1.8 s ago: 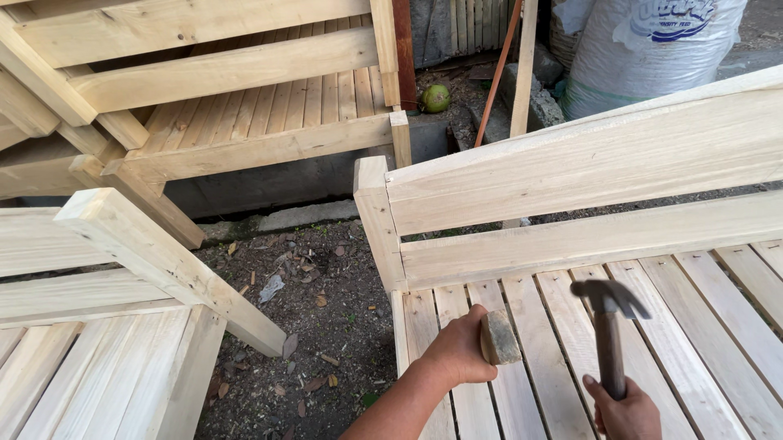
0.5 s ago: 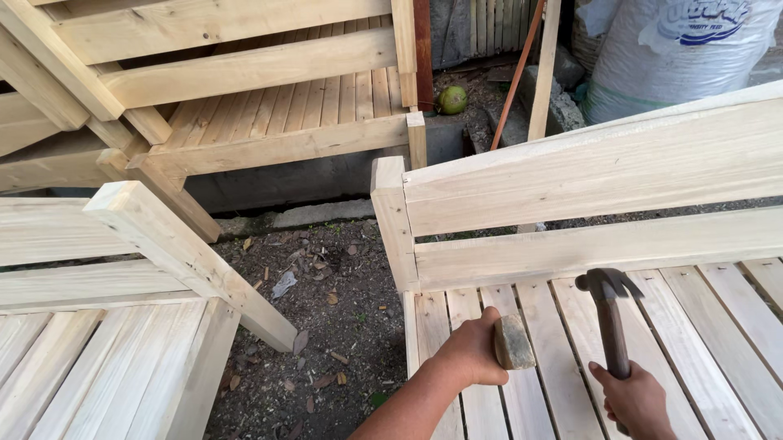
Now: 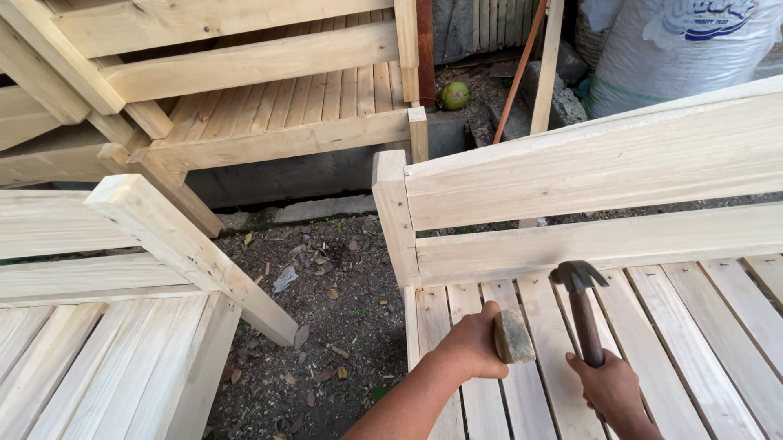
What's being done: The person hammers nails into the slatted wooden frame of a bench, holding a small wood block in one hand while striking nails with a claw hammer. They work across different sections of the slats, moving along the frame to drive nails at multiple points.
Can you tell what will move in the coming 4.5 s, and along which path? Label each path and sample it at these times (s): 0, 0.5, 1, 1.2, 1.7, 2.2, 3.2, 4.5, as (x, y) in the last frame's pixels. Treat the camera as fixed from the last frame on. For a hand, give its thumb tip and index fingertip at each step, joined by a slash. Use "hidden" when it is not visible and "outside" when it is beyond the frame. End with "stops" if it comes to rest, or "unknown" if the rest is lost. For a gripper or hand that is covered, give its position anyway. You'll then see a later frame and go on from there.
claw hammer with wooden handle: (584, 309) (593, 315) (611, 324) (608, 323) (613, 322) (571, 347) (545, 325) (555, 324)
small wood block: (513, 337) (502, 337) (503, 336) (511, 334) (536, 361) (538, 374) (521, 331) (514, 296)
left hand: (497, 372)/(493, 330) (466, 338)/(498, 307) (486, 373)/(513, 303) (540, 370)/(507, 301) (561, 393)/(533, 328) (558, 406)/(532, 338) (550, 366)/(517, 308) (540, 317)/(505, 265)
right hand: (568, 357)/(586, 372) (579, 352)/(589, 370) (588, 358)/(600, 382) (586, 361)/(600, 383) (591, 357)/(604, 380) (560, 398)/(581, 389) (553, 376)/(560, 363) (553, 373)/(560, 375)

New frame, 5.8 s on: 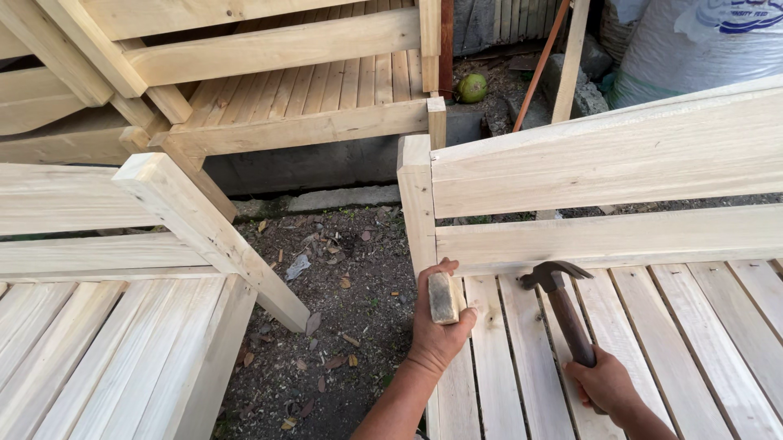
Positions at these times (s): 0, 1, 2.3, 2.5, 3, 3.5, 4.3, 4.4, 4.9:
claw hammer with wooden handle: (565, 313) (530, 310) (553, 291) (571, 282) (561, 285) (555, 296) (553, 291) (539, 309) (538, 302)
small wood block: (443, 298) (460, 290) (463, 284) (467, 281) (466, 281) (464, 286) (468, 285) stops
left hand: (469, 309)/(452, 267) (495, 308)/(467, 266) (496, 306)/(467, 272) (499, 306)/(469, 273) (495, 306)/(469, 272) stops
right hand: (565, 365)/(575, 367) (539, 364)/(550, 354) (576, 355)/(595, 359) (584, 347)/(607, 352) (577, 348)/(593, 349) (549, 347)/(556, 337) (568, 345)/(570, 326) (573, 372)/(579, 357) (570, 363)/(572, 349)

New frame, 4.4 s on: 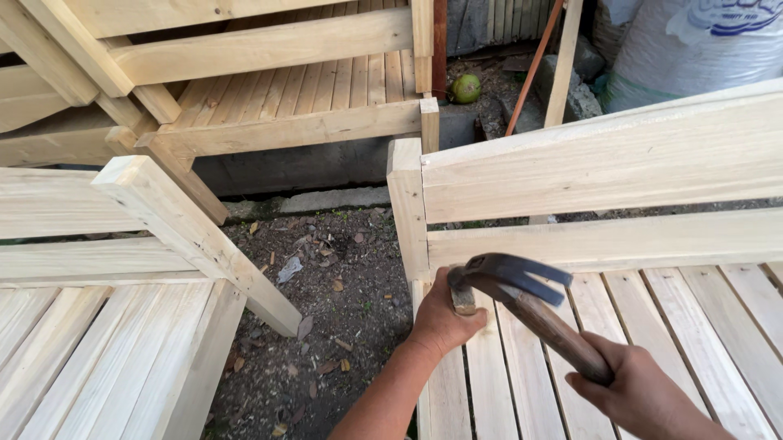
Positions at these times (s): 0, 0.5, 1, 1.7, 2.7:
claw hammer with wooden handle: (532, 312) (531, 305) (581, 301) (515, 313) (507, 311)
right hand: (565, 375)/(572, 360) (563, 367)/(565, 352) (557, 354)/(566, 354) (534, 372)/(537, 360) (536, 362)/(535, 345)

